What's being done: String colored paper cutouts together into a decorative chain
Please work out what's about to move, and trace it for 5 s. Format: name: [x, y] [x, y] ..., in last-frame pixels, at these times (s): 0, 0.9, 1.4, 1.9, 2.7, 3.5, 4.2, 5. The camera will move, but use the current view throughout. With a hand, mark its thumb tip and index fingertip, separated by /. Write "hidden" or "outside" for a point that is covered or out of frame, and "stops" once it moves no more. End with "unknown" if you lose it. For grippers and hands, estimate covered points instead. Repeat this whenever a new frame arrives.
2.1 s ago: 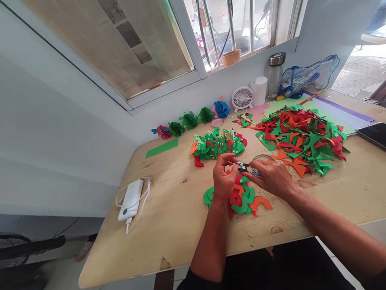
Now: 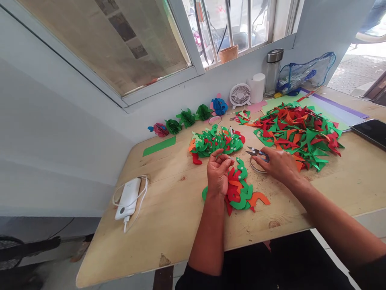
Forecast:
small metal scissors: [259, 154] [267, 161] [274, 167] stops
green wavy paper cutout: [241, 168] [241, 168] [241, 168] [241, 168] [241, 168] [241, 167] [241, 169] [238, 157]
left hand: [231, 160]/[223, 151] [234, 163]/[228, 153] [237, 163]/[231, 154] [239, 163]/[230, 154] [240, 164]/[232, 153] [245, 170]/[237, 151] [240, 171]/[231, 148] [236, 161]/[218, 146]
right hand: [253, 158]/[260, 155] [252, 159]/[251, 160] [243, 164]/[244, 167] [246, 165]/[246, 168] [247, 164]/[247, 168] [252, 163]/[248, 159] [250, 163]/[247, 160] [251, 157]/[251, 147]

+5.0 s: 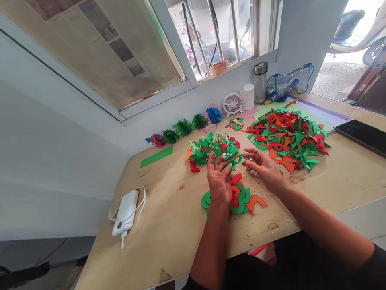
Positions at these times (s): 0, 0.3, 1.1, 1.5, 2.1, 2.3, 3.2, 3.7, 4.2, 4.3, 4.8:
green wavy paper cutout: [233, 161] [240, 163] [238, 167] [238, 168] [237, 167] [238, 167] [237, 169] stops
left hand: [231, 165]/[214, 153] [239, 167]/[221, 152] [237, 167]/[224, 155] [239, 169]/[224, 154] [239, 167]/[225, 154] [240, 168]/[227, 155] [238, 170]/[228, 155] stops
right hand: [245, 160]/[244, 152] [246, 161]/[245, 152] [241, 166]/[240, 163] [241, 169]/[239, 164] [242, 167]/[242, 169] [242, 168]/[242, 169] [242, 169]/[241, 172] [241, 170]/[240, 172] [240, 171]/[238, 174] stops

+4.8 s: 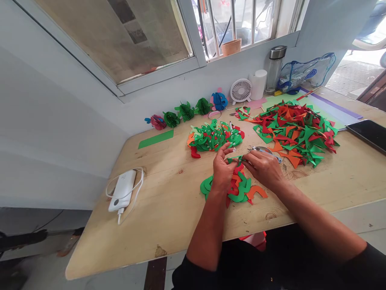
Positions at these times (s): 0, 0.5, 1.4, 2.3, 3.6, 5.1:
green wavy paper cutout: [238, 160] [238, 156] [244, 155] [252, 153] [234, 132] hidden
left hand: [240, 161]/[232, 144] [238, 160]/[227, 143] [245, 160]/[234, 142] [244, 158]/[233, 142] [220, 152]/[214, 146] [219, 155]/[213, 146]
right hand: [243, 161]/[244, 164] [244, 160]/[245, 163] [244, 156]/[249, 162] [250, 155]/[251, 158] [234, 133]/[238, 135] [255, 184]/[251, 183]

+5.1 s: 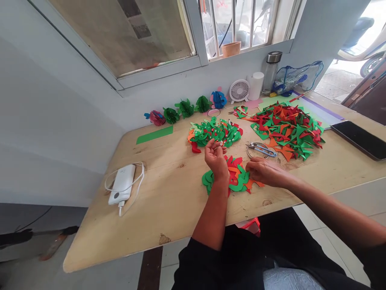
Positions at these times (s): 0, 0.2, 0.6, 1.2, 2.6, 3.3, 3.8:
green wavy paper cutout: [243, 179] [243, 179] [243, 164] [241, 153] [239, 147] stops
left hand: [221, 148]/[215, 140] [222, 147]/[217, 140] [234, 147]/[231, 140] [241, 150]/[232, 136] [241, 150]/[231, 137] [240, 152]/[234, 137] [241, 153]/[234, 136]
right hand: [253, 175]/[249, 174] [256, 174]/[254, 175] [246, 155]/[249, 156] [240, 145]/[240, 146] [247, 140]/[248, 144] [242, 147]/[243, 150] [242, 148]/[243, 150]

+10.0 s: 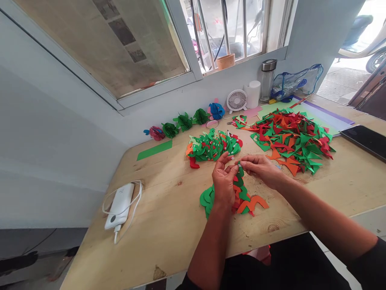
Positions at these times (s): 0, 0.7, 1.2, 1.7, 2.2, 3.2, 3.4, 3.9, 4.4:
right hand: [240, 164]/[238, 166] [242, 164]/[240, 163] [241, 164]/[240, 164] [241, 161]/[242, 166] [240, 162]/[244, 167] [240, 161]/[245, 167] [241, 158]/[248, 165] [242, 158]/[247, 167] [246, 153]/[247, 163]

